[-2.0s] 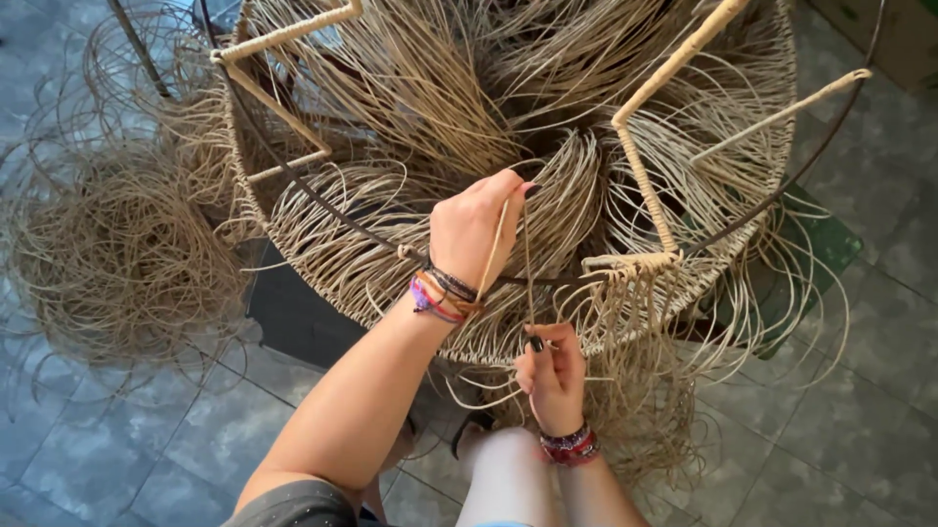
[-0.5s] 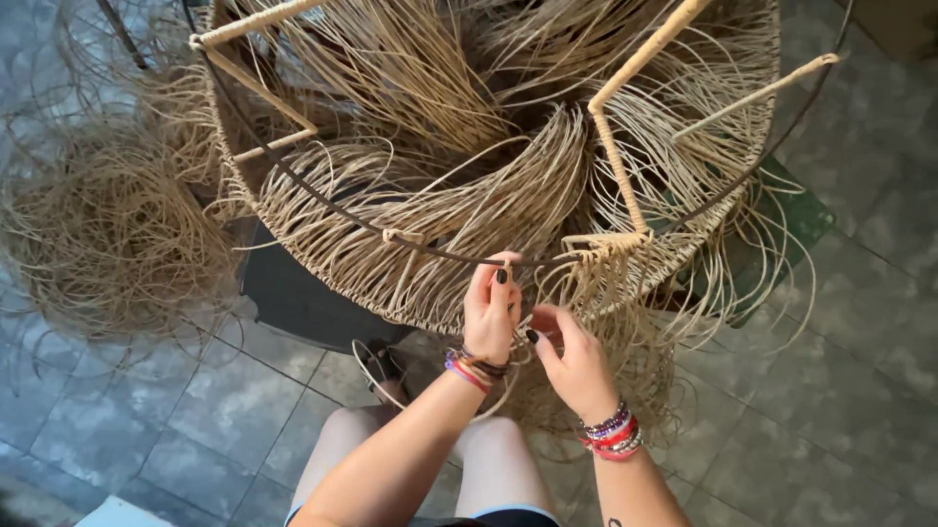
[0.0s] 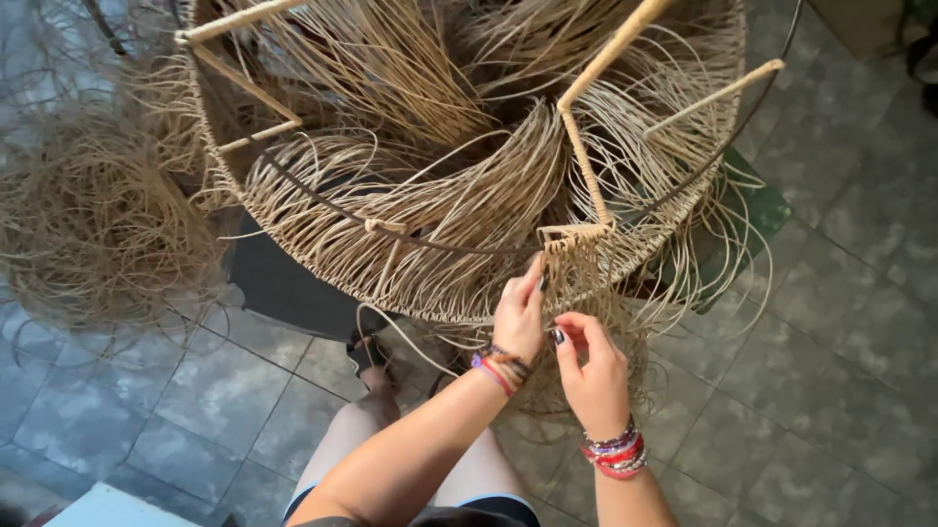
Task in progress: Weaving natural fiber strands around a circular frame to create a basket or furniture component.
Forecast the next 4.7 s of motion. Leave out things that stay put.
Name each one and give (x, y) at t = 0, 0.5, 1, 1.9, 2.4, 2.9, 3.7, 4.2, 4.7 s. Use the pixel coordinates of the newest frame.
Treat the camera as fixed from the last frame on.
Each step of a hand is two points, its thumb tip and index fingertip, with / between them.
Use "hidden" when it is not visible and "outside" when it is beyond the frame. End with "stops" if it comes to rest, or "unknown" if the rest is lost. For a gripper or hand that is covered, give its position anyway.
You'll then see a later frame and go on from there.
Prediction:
tan fiber strand: hidden hidden hidden (111, 172) outside outside outside outside outside
left hand: (538, 286)/(536, 259) (215, 287)/(226, 264) (21, 198)/(23, 188) (96, 202)/(129, 200) outside outside outside outside outside
right hand: (563, 335)/(559, 320) (250, 342)/(226, 287) (33, 211)/(14, 178) (123, 175)/(112, 168) outside outside outside outside outside

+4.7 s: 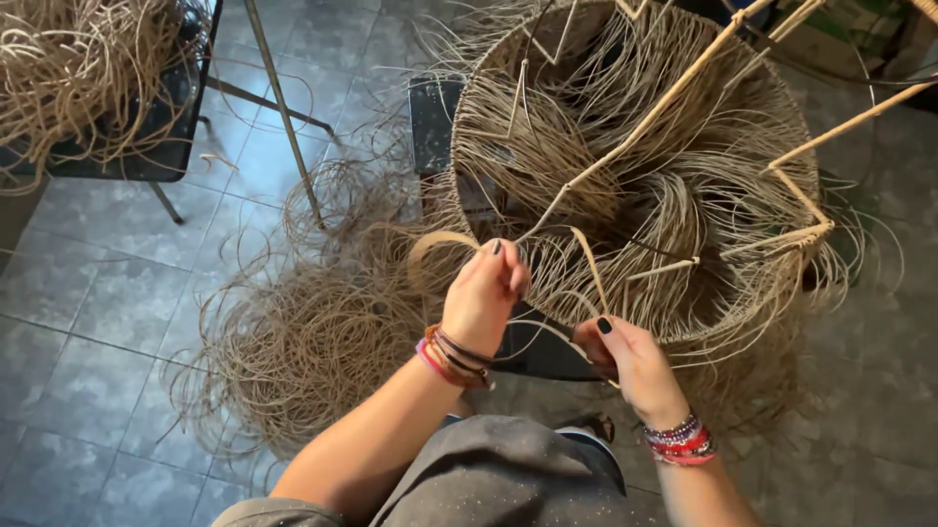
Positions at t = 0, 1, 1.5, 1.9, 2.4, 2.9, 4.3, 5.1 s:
tan fiber strand: (564, 334) (600, 357) (620, 344) (629, 358) (656, 307) (625, 333) (591, 359) (606, 342)
left hand: (522, 273)/(538, 265) (570, 344)/(578, 346) (576, 403)/(574, 399) (588, 398)/(585, 402) (576, 387)/(584, 379) (586, 389)/(584, 378) (562, 254)/(589, 263) (617, 315)/(637, 313)
right hand: (598, 318)/(569, 331) (623, 321)/(588, 318) (627, 327)/(592, 321) (641, 328)/(598, 318) (652, 318)/(614, 314) (639, 309)/(603, 289) (630, 334)/(601, 336) (608, 341)/(591, 352)

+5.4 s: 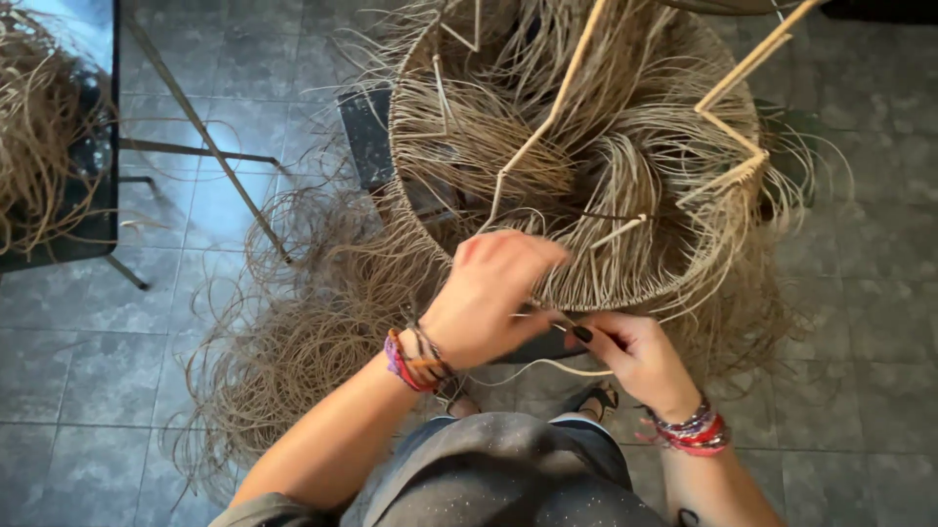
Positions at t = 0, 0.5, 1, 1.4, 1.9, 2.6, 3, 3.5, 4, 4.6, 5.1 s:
tan fiber strand: (564, 329) (768, 340) (895, 352) (911, 353) (908, 338) (937, 332) (914, 312) (880, 316) (855, 320) (839, 308) (820, 264)
left hand: (557, 313)/(554, 257) (574, 297)/(570, 297) (698, 346)/(678, 304) (811, 362)/(783, 361) (832, 358)/(799, 340) (842, 353)/(831, 309) (743, 339)/(757, 331) (747, 343)/(732, 333) (778, 346)/(764, 324) (804, 306)/(800, 309) (787, 274)/(788, 265)
right hand: (582, 330)/(569, 332) (820, 359)/(801, 377) outside outside outside outside outside outside (934, 330)/(922, 339) (886, 316)/(868, 325) (856, 275)/(844, 273)

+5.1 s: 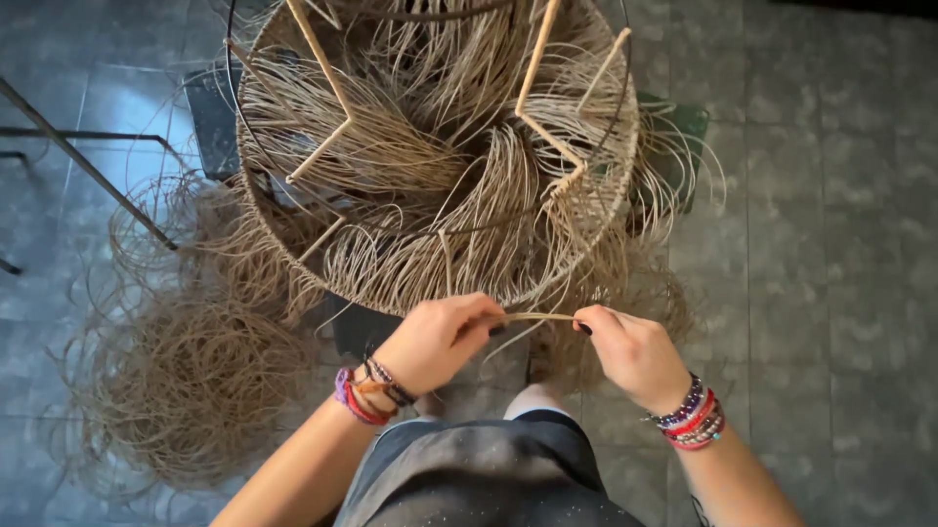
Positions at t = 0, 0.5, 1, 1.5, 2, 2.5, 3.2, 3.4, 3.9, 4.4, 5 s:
tan fiber strand: (542, 316) (526, 178) (526, 214) (534, 231) (533, 224) (530, 234) (530, 241) stops
left hand: (488, 331)/(498, 319) (524, 246)/(537, 236) (511, 228)/(512, 222) (529, 216)/(530, 219) (521, 208)/(521, 200) (525, 262)/(531, 260) (559, 281)/(560, 291) (570, 277)/(572, 280) (559, 261)/(562, 273) (552, 263)/(555, 276) (559, 294)/(560, 291)
right hand: (590, 326)/(579, 323) (566, 187)/(546, 180) (541, 227)/(539, 204) (542, 239)/(540, 235) (544, 232)/(539, 231) (549, 235)/(542, 233) (544, 233)/(535, 233) stops

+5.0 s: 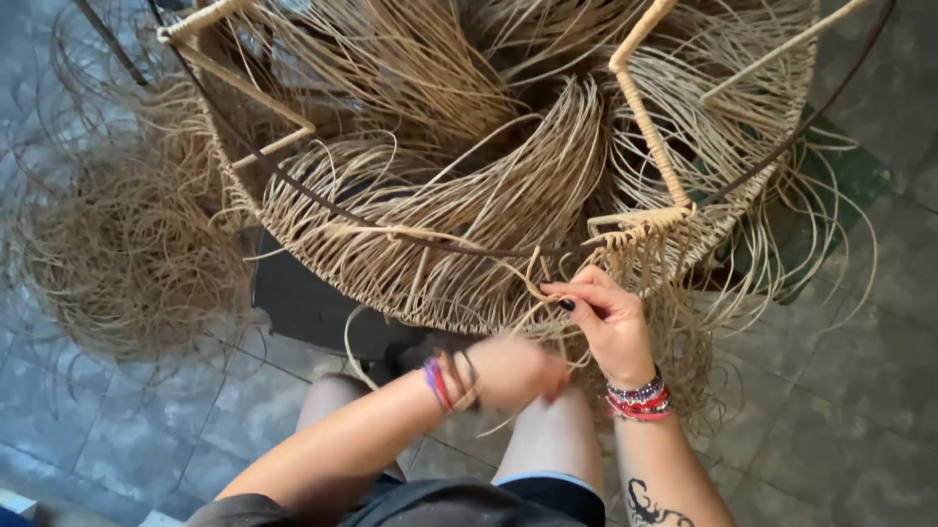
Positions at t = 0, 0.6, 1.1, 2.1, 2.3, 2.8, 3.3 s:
tan fiber strand: (538, 297) (541, 297) (535, 296) (534, 267) (528, 264) (527, 295) (589, 295)
left hand: (546, 387)/(551, 382) (556, 391)/(550, 393) (545, 345)/(548, 365) (504, 171)/(507, 200) (496, 168)/(504, 198) (522, 334)/(526, 320) (583, 259)/(571, 258)
right hand: (564, 300)/(547, 288) (563, 296)/(546, 287) (563, 299)/(546, 289) (552, 328)/(540, 320) (550, 313)/(535, 309) (531, 287)/(513, 281) (610, 313)/(593, 317)

